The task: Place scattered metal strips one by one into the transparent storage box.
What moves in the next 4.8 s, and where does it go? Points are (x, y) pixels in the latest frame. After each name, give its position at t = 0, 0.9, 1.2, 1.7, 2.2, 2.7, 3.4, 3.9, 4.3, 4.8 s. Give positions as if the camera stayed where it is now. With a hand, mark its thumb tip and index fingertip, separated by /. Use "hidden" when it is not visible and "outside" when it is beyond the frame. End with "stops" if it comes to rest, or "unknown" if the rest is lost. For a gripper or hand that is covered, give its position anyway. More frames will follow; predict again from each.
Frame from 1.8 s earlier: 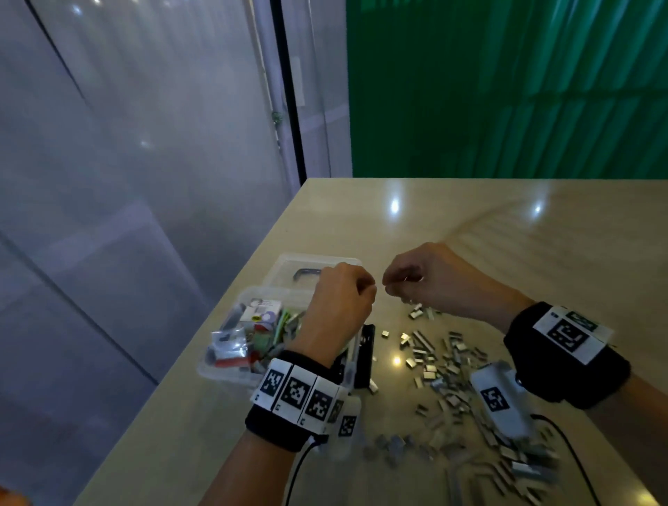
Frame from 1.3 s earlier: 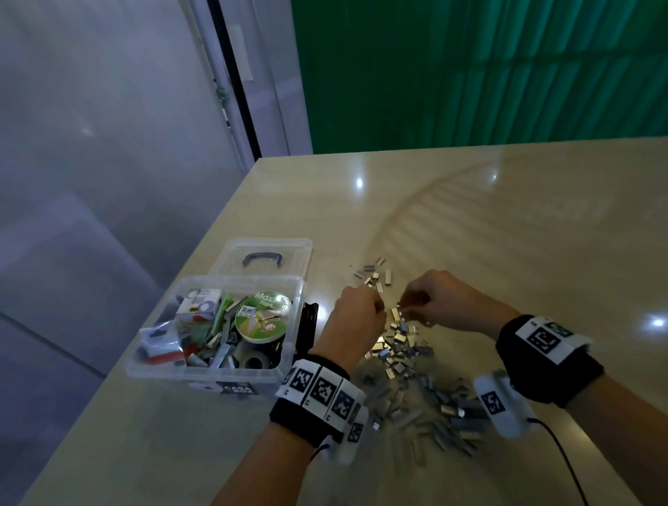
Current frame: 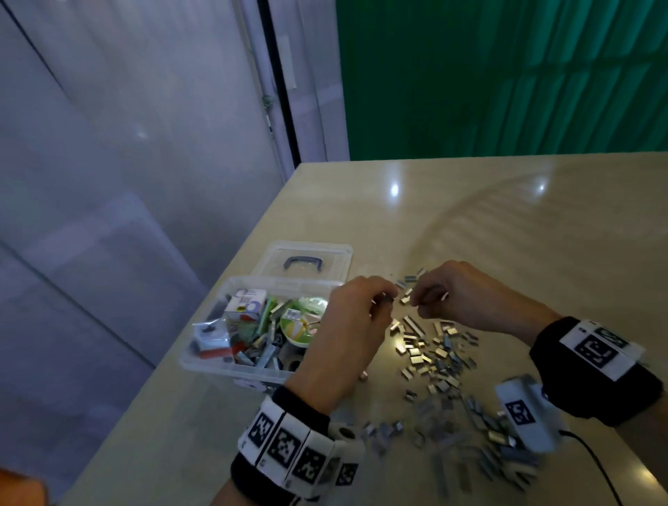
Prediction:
left hand: (382, 300)/(394, 295) (258, 284)/(270, 272) (279, 274)/(287, 262) (399, 302)/(403, 296) (416, 339)/(425, 323) (424, 332)/(426, 327) (446, 349)/(442, 340) (436, 349)/(436, 335) (439, 351)/(432, 336) (440, 337)/(431, 342)
right hand: (421, 314)/(413, 309) (289, 282)/(272, 280) (322, 268)/(303, 269) (412, 293)/(409, 295) (447, 336)/(441, 305) (450, 335)/(442, 322) (449, 352)/(455, 340) (454, 352)/(455, 342) (458, 353)/(462, 346) (457, 351)/(462, 346)

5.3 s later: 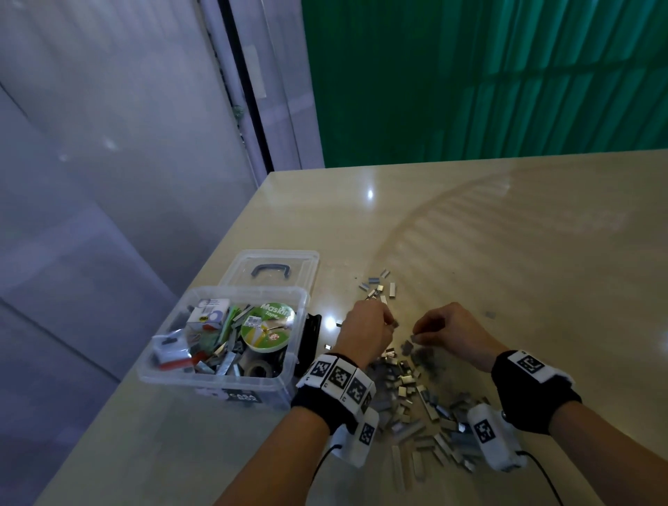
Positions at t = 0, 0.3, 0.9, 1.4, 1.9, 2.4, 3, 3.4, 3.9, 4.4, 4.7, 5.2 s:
small metal strip: hidden (346, 306) (221, 309) hidden hidden hidden hidden hidden hidden hidden hidden hidden
small metal strip: (413, 340) (368, 301) (234, 305) hidden hidden hidden hidden hidden hidden hidden hidden hidden
small metal strip: hidden hidden hidden hidden hidden hidden hidden hidden (274, 311) (195, 331) hidden hidden
small metal strip: hidden hidden hidden hidden hidden hidden hidden hidden (327, 333) (208, 339) hidden hidden
left hand: (391, 325)/(395, 324) (343, 309)/(342, 309) (219, 306)/(220, 305) (215, 292)/(228, 288) (289, 292)/(294, 288) (383, 342)/(387, 340) (381, 401)/(381, 396) (379, 398)/(380, 394) (282, 317)/(276, 313) (186, 330)/(195, 327) (198, 312)/(207, 310) (215, 310)/(222, 315)
right hand: (415, 340)/(416, 337) (372, 303)/(370, 297) (239, 301)/(233, 298) (254, 295)/(248, 295) (303, 304)/(301, 298) (402, 365)/(400, 358) (419, 424)/(412, 414) (422, 408)/(419, 410) (339, 319)/(330, 316) (226, 331)/(214, 335) (226, 299)/(226, 295) (255, 300)/(255, 301)

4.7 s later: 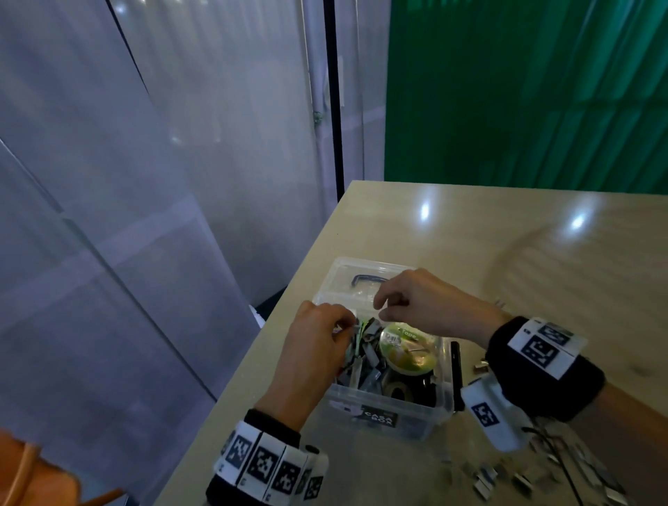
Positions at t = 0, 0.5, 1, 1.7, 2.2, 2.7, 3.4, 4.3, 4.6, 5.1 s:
small metal strip: hidden hidden hidden hidden hidden hidden (531, 388) (371, 323) hidden hidden
small metal strip: hidden hidden hidden hidden hidden hidden (549, 403) (377, 327) hidden hidden
left hand: (351, 322)/(358, 321) (360, 322)/(366, 328) (519, 358)/(520, 357) (540, 421)/(527, 393) (519, 415)/(528, 403) (516, 420)/(521, 412) (527, 399)/(526, 393) (364, 322)/(367, 319) (364, 302)/(372, 295) (479, 312)/(479, 312)
right hand: (380, 313)/(377, 308) (412, 319)/(410, 319) (520, 360)/(510, 352) (553, 419)/(563, 399) (546, 425)/(548, 414) (551, 422)/(555, 420) (554, 392)/(564, 396) (390, 317)/(385, 316) (407, 301)/(402, 306) (503, 306)/(504, 309)

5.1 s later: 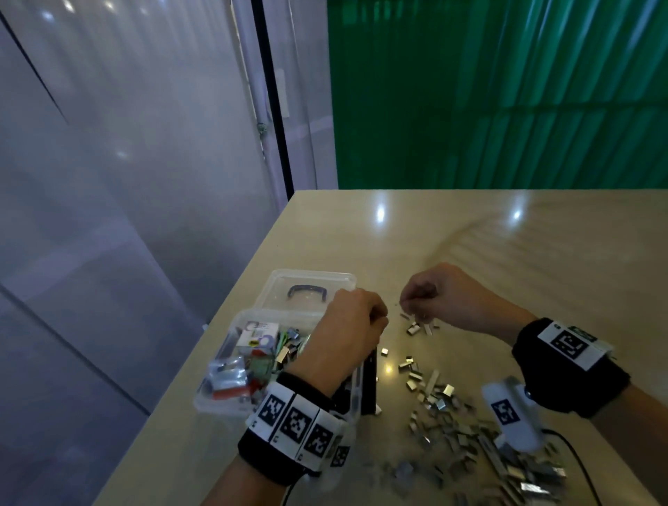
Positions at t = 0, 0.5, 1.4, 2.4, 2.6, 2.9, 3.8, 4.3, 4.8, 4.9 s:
small cluster of metal strips: (420, 324) (420, 324) (407, 352) hidden hidden hidden hidden hidden hidden hidden
left hand: (382, 315)/(384, 315) (432, 370)/(413, 348) (411, 370)/(397, 349) (432, 431)/(426, 400) (432, 419)/(417, 397) (444, 422)/(429, 395) (431, 413)/(431, 409) (439, 404)/(435, 390) (434, 400)/(433, 393) (432, 398)/(429, 389)
right hand: (406, 307)/(406, 310) (449, 329)/(448, 325) (419, 342)/(400, 337) (460, 370)/(434, 384) (462, 360)/(449, 354) (455, 402)/(446, 382) (465, 401)/(467, 402) (454, 408)/(455, 403) (465, 407)/(466, 405) (464, 408)/(465, 406)

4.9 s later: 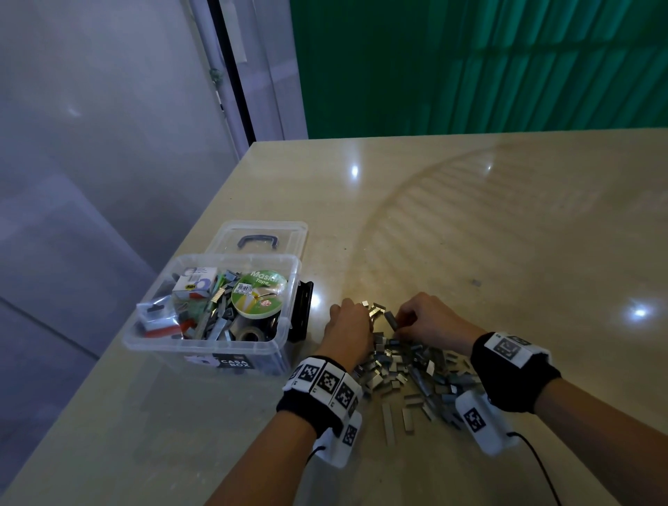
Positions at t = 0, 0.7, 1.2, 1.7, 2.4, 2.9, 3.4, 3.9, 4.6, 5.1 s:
small metal strip: hidden (357, 300) (193, 314) hidden hidden hidden hidden hidden hidden hidden
small metal strip: (391, 320) (382, 284) (225, 286) hidden hidden hidden hidden hidden hidden hidden
small metal strip: hidden hidden hidden hidden hidden hidden hidden hidden (393, 305) (229, 278)
small metal strip: hidden hidden hidden hidden hidden hidden hidden (411, 329) (411, 304) (261, 277)
left hand: (368, 328)/(367, 322) (352, 302)/(350, 299) (181, 317)/(186, 326) (191, 291)/(198, 290) (249, 270)/(252, 268) (372, 298)/(369, 299) (374, 338)/(379, 334) (381, 332)/(378, 324) (389, 300)/(392, 300) (225, 278)/(231, 277)
right hand: (396, 335)/(397, 333) (387, 301)/(385, 289) (237, 292)/(235, 291) (239, 258)/(219, 266) (277, 283)/(275, 274) (410, 329)/(409, 319) (423, 332)/(406, 324) (422, 332)/(423, 329) (418, 300)/(416, 302) (275, 272)/(278, 272)

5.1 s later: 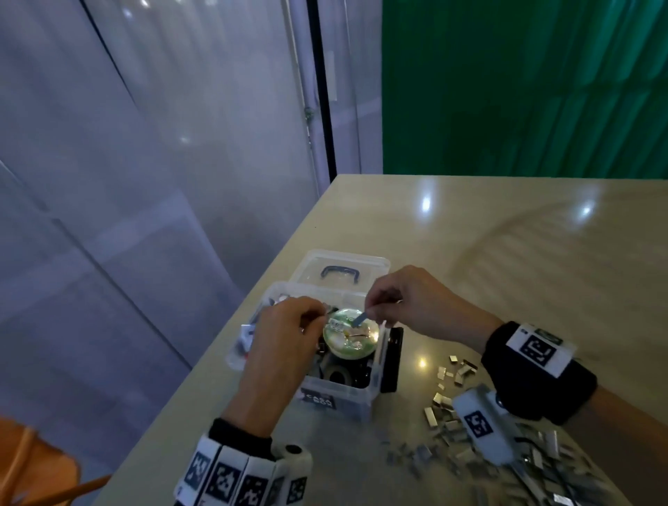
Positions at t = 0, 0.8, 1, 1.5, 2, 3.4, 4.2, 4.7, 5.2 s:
small metal strip: (331, 316) (288, 351) hidden hidden hidden hidden hidden hidden hidden
small metal strip: (359, 319) (302, 335) hidden hidden hidden hidden hidden hidden hidden
small metal strip: hidden hidden hidden hidden hidden hidden (453, 359) (297, 312) hidden
small metal strip: hidden hidden hidden hidden hidden hidden (457, 337) (319, 312) hidden
left hand: (327, 316)/(332, 316) (279, 345)/(294, 347) (290, 330)/(302, 334) (419, 337)/(424, 340) (470, 396)/(473, 395) (484, 393)/(479, 389) (447, 358)/(455, 356) (291, 313)/(292, 321) (301, 315)/(302, 330)
right hand: (374, 316)/(377, 317) (316, 334)/(305, 337) (322, 329)/(312, 330) (434, 355)/(427, 348) (521, 417)/(513, 410) (502, 405)/(504, 398) (453, 353)/(451, 344) (327, 313)/(331, 306) (335, 297)/(328, 297)

